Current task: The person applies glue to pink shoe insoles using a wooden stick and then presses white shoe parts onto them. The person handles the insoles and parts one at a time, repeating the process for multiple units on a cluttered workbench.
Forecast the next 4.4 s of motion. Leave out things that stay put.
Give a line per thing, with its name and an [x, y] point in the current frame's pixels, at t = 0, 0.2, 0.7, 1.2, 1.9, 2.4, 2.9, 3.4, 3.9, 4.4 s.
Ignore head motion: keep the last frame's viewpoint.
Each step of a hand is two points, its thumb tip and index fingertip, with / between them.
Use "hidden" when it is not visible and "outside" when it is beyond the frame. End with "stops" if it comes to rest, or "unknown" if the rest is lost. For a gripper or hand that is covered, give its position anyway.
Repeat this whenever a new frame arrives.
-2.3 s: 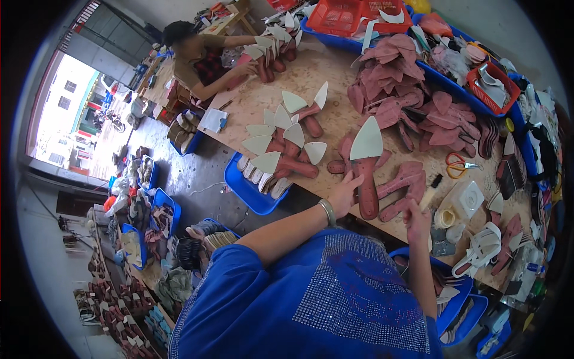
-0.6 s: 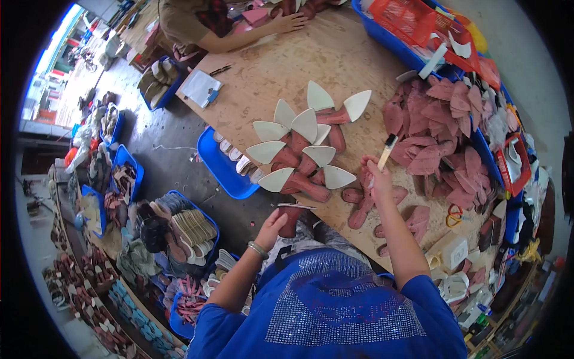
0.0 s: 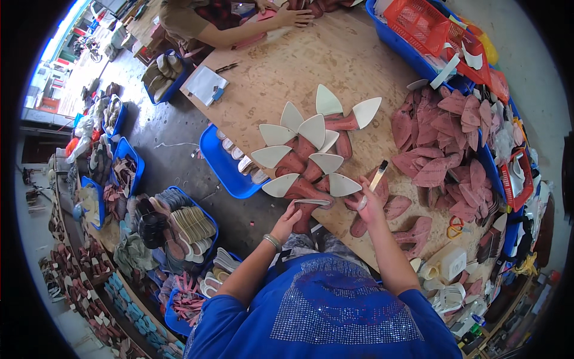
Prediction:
wooden glue brush: [377, 179] [376, 172] [378, 169] [380, 162] [387, 161] [416, 187] [439, 245] [440, 265] [429, 269] [404, 268]
pink insole with white toe: [305, 212] [303, 207] [302, 204] [303, 203] [297, 192] [301, 186] [333, 182] [344, 197] [351, 123] [363, 79]
pile of white-toed pink insoles: [310, 154] [312, 151] [310, 149] [311, 147] [315, 143] [287, 40] stops
left hand: [299, 211]/[298, 200] [296, 206]/[297, 196] [295, 202]/[297, 191] [296, 201]/[296, 190] [290, 192]/[294, 184] [295, 187]/[302, 181] [327, 186]/[333, 184] [334, 204]/[337, 200] [339, 129]/[335, 121] [357, 81]/[350, 77]
right hand: [366, 183]/[360, 177] [364, 177]/[360, 171] [364, 172]/[361, 166] [364, 166]/[362, 159] [373, 162]/[372, 154] [400, 188]/[400, 179] [427, 242]/[429, 233] [429, 262]/[431, 253] [418, 264]/[420, 257] [389, 261]/[392, 255]

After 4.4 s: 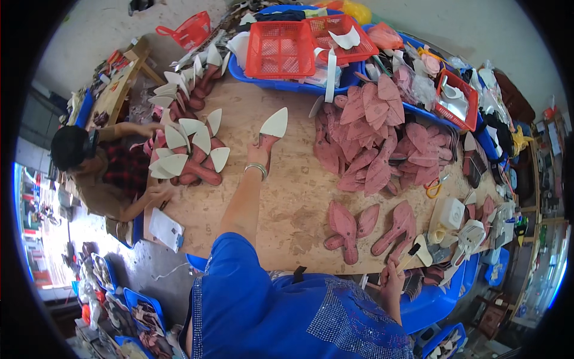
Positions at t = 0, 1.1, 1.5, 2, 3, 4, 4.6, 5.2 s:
wooden glue brush: [406, 259] [404, 258] [404, 264] [406, 260] [444, 253] [442, 245] [434, 241] [430, 251]
pink insole with white toe: [267, 139] [265, 130] [266, 153] stops
pink insole with white toe: [345, 231] [345, 231] [345, 231] [345, 231] [343, 233] [340, 231] [289, 199] [255, 163]
left hand: [263, 145]/[257, 144] [266, 148]/[251, 137] [268, 174]/[251, 164] [296, 200]/[284, 188] [348, 238]/[328, 234] [348, 238]/[323, 230] [291, 206]/[287, 200] [259, 165]/[252, 166]
right hand: [390, 264]/[389, 258] [391, 263]/[389, 258] [391, 268]/[389, 263] [393, 266]/[390, 261] [441, 268]/[442, 259] [441, 259]/[441, 250] [433, 255]/[434, 245] [428, 267]/[429, 259]

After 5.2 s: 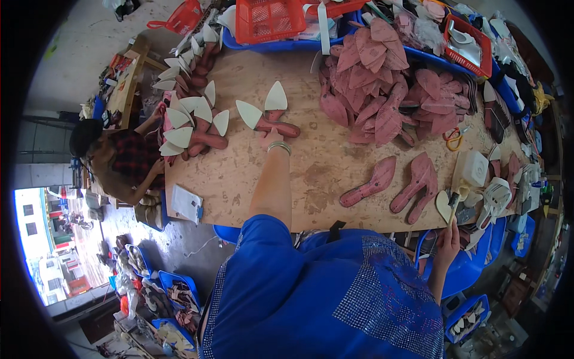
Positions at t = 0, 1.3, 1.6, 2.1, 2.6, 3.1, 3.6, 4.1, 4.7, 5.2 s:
wooden glue brush: [452, 210] [452, 206] [448, 204] [443, 212] [443, 211] [446, 218] [458, 232] [460, 206] [420, 186] [444, 181]
pink insole with white toe: [371, 184] [335, 161] [285, 132] [279, 118] stops
pink insole with white toe: [410, 187] [410, 187] [410, 187] [410, 187] [410, 187] [410, 187] [413, 183] [405, 174] [401, 183] [401, 177]
pink insole with white toe: [428, 190] [428, 190] [428, 190] [428, 190] [428, 190] [428, 190] [428, 190] [428, 190] [409, 201] [406, 190]
left hand: [272, 127]/[265, 129] [318, 175]/[316, 170] [270, 144]/[269, 137] [264, 131]/[262, 128] [268, 136]/[265, 126] [297, 153]/[287, 141] [407, 202]/[399, 182] [400, 196]/[392, 179] [396, 203]/[386, 185] [397, 202]/[387, 184]
right hand: [450, 229]/[451, 219] [450, 224]/[451, 214] [447, 221]/[448, 211] [440, 231]/[442, 221] [440, 230]/[442, 220] [442, 234]/[443, 226] [454, 247]/[455, 239] [455, 219]/[457, 210] [413, 196]/[412, 192] [432, 189]/[431, 186]

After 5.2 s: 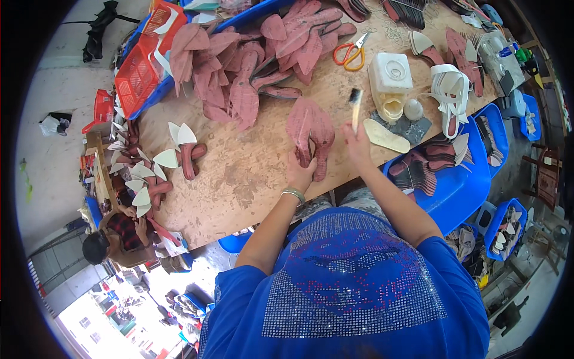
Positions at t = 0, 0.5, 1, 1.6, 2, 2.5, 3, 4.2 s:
wooden glue brush: [356, 109] [339, 86] [325, 88] [327, 89] [347, 91] [303, 140] [338, 144] [398, 112]
pink insole with white toe: [301, 135] [295, 135] [285, 157] [286, 176] [274, 187] [249, 181] [293, 141] [329, 155]
pink insole with white toe: [322, 142] [326, 139] [330, 136] [327, 146] [327, 141] [301, 154] stops
left hand: [316, 159]/[298, 147] [313, 172]/[286, 138] [282, 157]/[279, 138] [293, 192]/[303, 176] [280, 204]/[285, 194] [216, 149]/[222, 131] [295, 156]/[320, 151] [319, 163]/[333, 164]
right hand: [344, 127]/[343, 124] [324, 118]/[330, 110] [326, 122]/[329, 113] [324, 121]/[327, 116] [336, 110]/[338, 108] [303, 165]/[304, 163] [325, 171]/[329, 167] [405, 124]/[404, 120]

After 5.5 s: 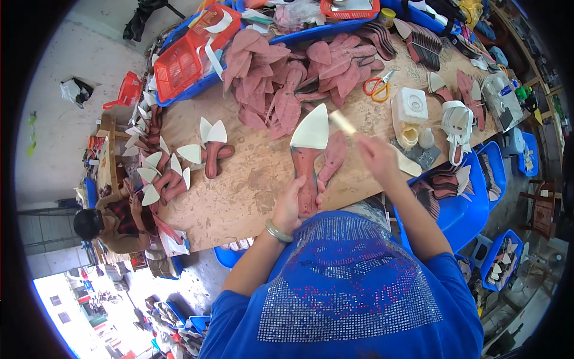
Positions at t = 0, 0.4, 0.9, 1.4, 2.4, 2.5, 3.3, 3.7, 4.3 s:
wooden glue brush: [346, 127] [324, 150] [370, 113] [417, 147] [366, 163] [364, 161] [330, 149] [359, 136] [339, 135]
pink insole with white toe: [306, 157] [302, 154] [322, 149] [348, 150] [340, 150] [339, 150] [319, 167] [316, 166] [305, 169]
left hand: [302, 177]/[318, 183] [297, 174]/[312, 178] [306, 170]/[323, 176] [333, 179]/[318, 155] [328, 178]/[317, 159] [327, 178]/[317, 159] [309, 192]/[299, 171] [303, 195]/[293, 177] [297, 200]/[284, 183]
right hand: [358, 148]/[356, 140] [349, 163]/[344, 154] [373, 133]/[372, 123] [422, 158]/[423, 156] [383, 177]/[382, 169] [381, 177]/[380, 168] [353, 161]/[349, 152] [367, 145]/[366, 142] [350, 152]/[348, 146]

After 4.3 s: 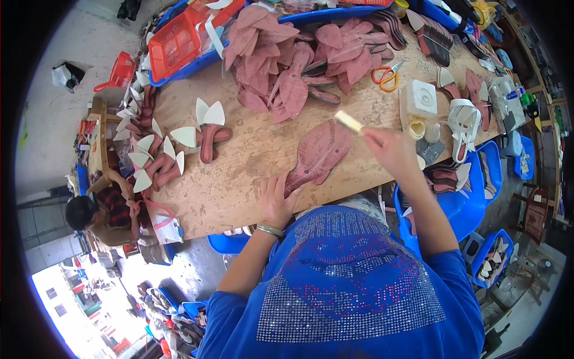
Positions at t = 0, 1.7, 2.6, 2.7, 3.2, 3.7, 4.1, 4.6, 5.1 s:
wooden glue brush: [352, 124] [287, 147] [324, 150] [329, 148] [412, 148] [424, 137] [420, 131] [383, 149] [372, 113]
pink insole with white toe: [315, 158] [220, 151] [208, 144] stops
pink insole with white toe: [328, 166] [328, 166] [328, 166] [328, 166] [336, 148] [335, 154] [367, 144] [370, 144] [339, 158]
left hand: [300, 189]/[288, 171] [234, 166]/[234, 165] [223, 146]/[226, 150] [222, 150]/[224, 154] [334, 168]/[322, 151] [340, 168]/[332, 157] [352, 166]/[357, 163] [356, 164]/[361, 166] [327, 175]/[339, 183]
right hand: [363, 143]/[360, 136] [304, 160]/[302, 151] [337, 169]/[338, 159] [342, 168]/[342, 159] [418, 168]/[419, 160] [429, 151]/[430, 146] [424, 139]/[424, 138] [399, 164]/[398, 158] [381, 136]/[379, 129]

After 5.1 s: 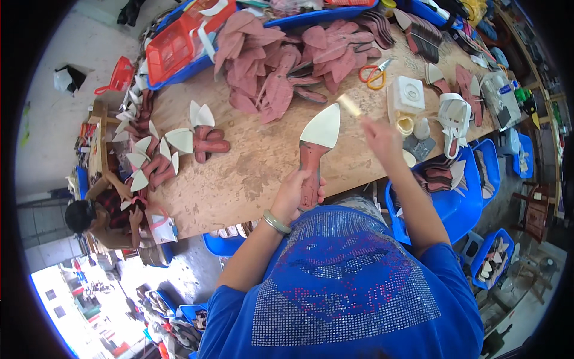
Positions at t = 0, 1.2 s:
wooden glue brush: [352, 109] [406, 126]
pink insole with white toe: [315, 151] [351, 155]
left hand: [307, 170]/[320, 178] [324, 187]/[315, 164]
right hand: [362, 131]/[360, 124] [411, 134]/[411, 133]

